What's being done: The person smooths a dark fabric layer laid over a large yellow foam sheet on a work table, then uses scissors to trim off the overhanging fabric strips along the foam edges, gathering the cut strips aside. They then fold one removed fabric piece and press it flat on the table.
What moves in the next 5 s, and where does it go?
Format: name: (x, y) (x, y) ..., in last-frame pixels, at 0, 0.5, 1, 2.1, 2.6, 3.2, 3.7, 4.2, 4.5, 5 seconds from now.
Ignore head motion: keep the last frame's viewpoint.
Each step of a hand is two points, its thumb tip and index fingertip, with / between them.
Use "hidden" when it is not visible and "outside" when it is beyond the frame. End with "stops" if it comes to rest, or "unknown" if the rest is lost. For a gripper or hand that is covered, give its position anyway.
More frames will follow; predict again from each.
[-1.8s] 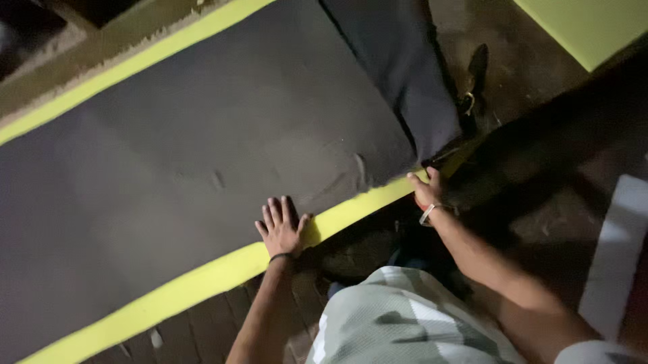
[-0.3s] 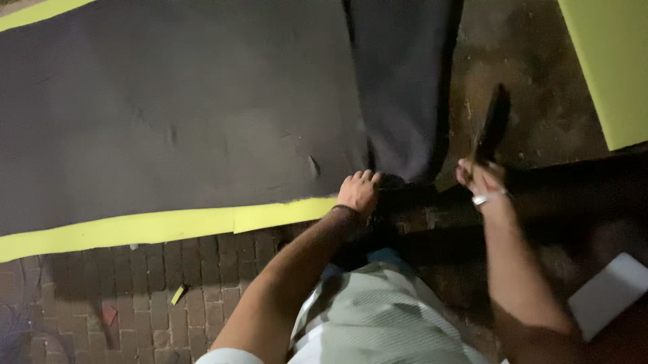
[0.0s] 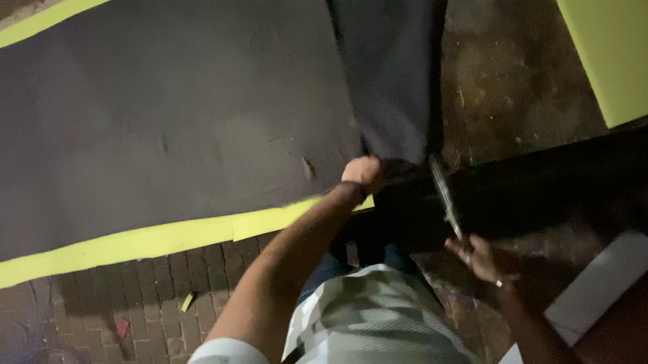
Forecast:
large metal scissors: (450, 210) (386, 211) (376, 173) (355, 105) (354, 86) (343, 43) outside outside outside outside
wide dark fabric offcut: (393, 71) (391, 76) (393, 69) (400, 24) stops
left hand: (379, 174)/(378, 171) (412, 193)/(409, 191) (421, 182)/(418, 185) (344, 122)/(351, 113) (293, 95)/(271, 71) (290, 92)/(268, 67) (288, 91)/(266, 66) stops
right hand: (448, 236)/(448, 237) (380, 250)/(394, 247) (379, 215)/(390, 224) (355, 143)/(375, 156) (350, 117)/(365, 132) (336, 76)/(358, 89) (322, 36)/(347, 52) (318, 17)/(338, 36) outside/(327, 12) outside

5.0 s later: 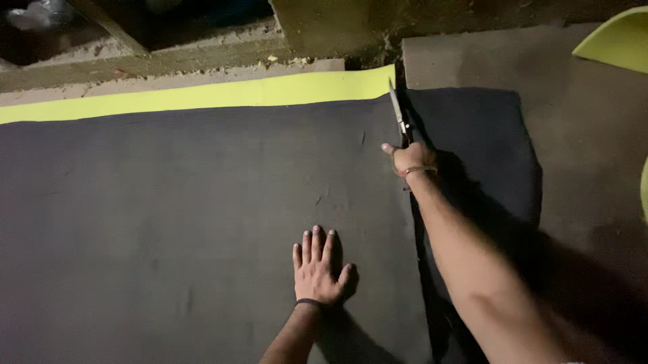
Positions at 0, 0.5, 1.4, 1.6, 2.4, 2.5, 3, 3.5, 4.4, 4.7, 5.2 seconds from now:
large metal scissors: (402, 124) (426, 152) (485, 363) outside outside outside (474, 351) (454, 339) (386, 344) (324, 348) (293, 353)
long narrow dark fabric strip: hidden hidden hidden hidden (349, 341) (347, 337) (318, 343) (304, 347) (278, 360) (271, 353) (273, 342)
left hand: (349, 265)/(328, 231) (351, 263)/(330, 228) outside/(367, 321) outside (368, 322)/(365, 311) (381, 337)/(369, 315) (381, 310)/(388, 297) (381, 314)/(392, 302) (401, 325)/(397, 306) (391, 314)/(394, 294) (392, 306)/(400, 274)
right hand: (383, 143)/(402, 159) (411, 170)/(417, 187) outside outside outside outside outside/(511, 352) outside/(494, 348) outside/(416, 338) outside/(359, 342) outside/(347, 354)

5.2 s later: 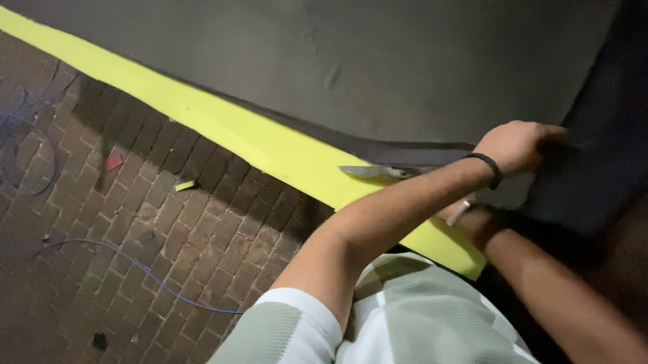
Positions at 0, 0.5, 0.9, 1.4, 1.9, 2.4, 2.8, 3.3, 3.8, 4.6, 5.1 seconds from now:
large metal scissors: (393, 172) (383, 165) (366, 151) (345, 141) (324, 135) (269, 117) (240, 97) (227, 88) (232, 92) (174, 54) (152, 42)
long narrow dark fabric strip: (390, 151) (383, 138) (369, 132) (344, 124) (344, 119) (299, 104) (284, 82) (249, 78) (233, 77) (211, 46) (200, 23)
left hand: (537, 153)/(567, 128) (318, 132)/(313, 114) (319, 108)/(321, 102) (330, 110)/(332, 104) (344, 107)/(347, 103) (347, 101)/(351, 91) (344, 73)/(349, 67) (186, 72)/(185, 58) (202, 62)/(205, 57) (197, 33)/(200, 28) (197, 12)/(202, 8)
right hand: (427, 209)/(439, 192) (398, 194)/(419, 181) (377, 177)/(398, 165) (353, 164)/(375, 151) (335, 154)/(353, 150) (285, 136)/(302, 120) (258, 126)/(274, 110) (235, 111)/(253, 95) (229, 112)/(253, 105) (181, 72)/(199, 66) (161, 61)/(174, 44)

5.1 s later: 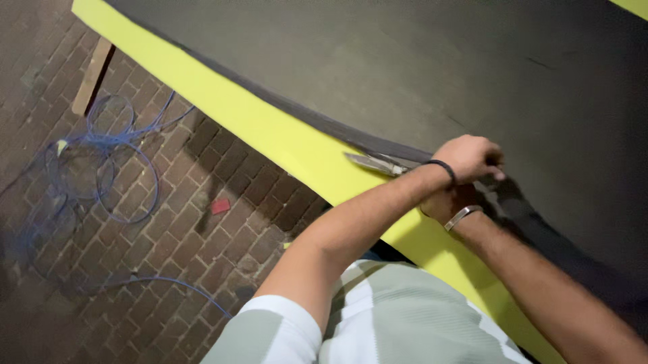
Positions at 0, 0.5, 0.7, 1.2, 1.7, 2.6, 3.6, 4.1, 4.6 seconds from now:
large metal scissors: (393, 168) (358, 143) (344, 136) (336, 126) (318, 115) (251, 73) (181, 29) (169, 35) (145, 14)
long narrow dark fabric strip: (496, 184) (450, 167) (449, 180) (423, 147) (402, 146) (346, 103) (323, 44) (238, 49) (235, 44)
left hand: (503, 176)/(497, 164) (543, 203)/(546, 191) (448, 169)/(466, 134) (311, 98)/(309, 94) (324, 108)/(323, 100) (337, 84)/(339, 79) (325, 33)/(339, 21) (179, 29)/(179, 27) (185, 22)/(187, 21)
right hand: (405, 194)/(418, 174) (380, 188)/(399, 173) (375, 180)/(395, 167) (353, 164)/(378, 148) (339, 152)/(359, 142) (289, 111)/(301, 93) (222, 73)/(238, 71) (198, 80)/(225, 74) (178, 62)/(205, 51)

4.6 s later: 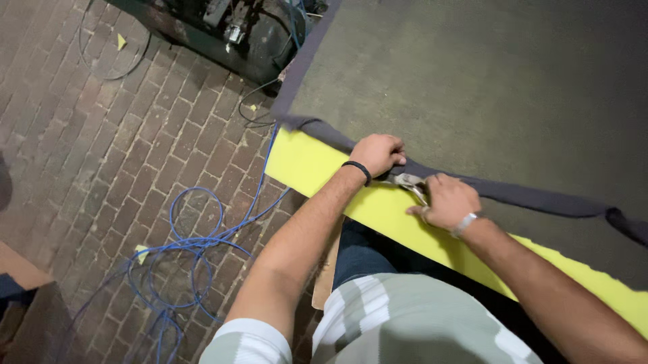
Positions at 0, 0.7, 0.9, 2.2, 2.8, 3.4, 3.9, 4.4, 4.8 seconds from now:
large metal scissors: (407, 181) (328, 138) (312, 131) (551, 191) (581, 193) stops
long narrow dark fabric strip: (516, 195) (441, 148) (433, 136) (574, 219) (639, 249) (615, 238) (526, 194) (491, 166) (444, 153)
left hand: (405, 160)/(399, 155) (399, 120)/(396, 116) (395, 116)/(393, 112) (386, 133)/(379, 114) (504, 243)/(497, 222) (498, 174)/(500, 183) (451, 130)/(456, 135) (388, 89)/(400, 95) (403, 122)/(411, 127)
right hand: (408, 209)/(432, 188) (365, 136)/(354, 130) (328, 154)/(334, 144) (520, 212)/(525, 215) outside/(644, 181) (594, 156)/(584, 170) (598, 158)/(596, 182) (625, 171)/(624, 190) outside

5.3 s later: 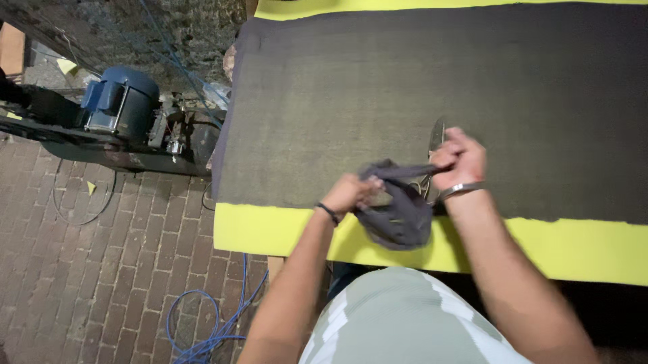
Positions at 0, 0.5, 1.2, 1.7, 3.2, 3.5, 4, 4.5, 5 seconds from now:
large metal scissors: (433, 162) (433, 162) (433, 162) (433, 162) (433, 162) (433, 162) (433, 162) (421, 135) (433, 134)
long narrow dark fabric strip: (395, 202) (380, 203) (389, 173) (297, 249) hidden hidden hidden hidden hidden
left hand: (372, 184)/(370, 190) (382, 207)/(373, 201) (371, 195)/(356, 186) (307, 249)/(290, 243) outside outside outside (327, 254)/(323, 246) (300, 237)/(297, 230)
right hand: (452, 135)/(456, 142) (374, 217)/(366, 177) (409, 176)/(403, 161) (310, 252)/(283, 238) outside outside (282, 310)/(283, 310) (405, 160)/(414, 146) (428, 143)/(431, 146)

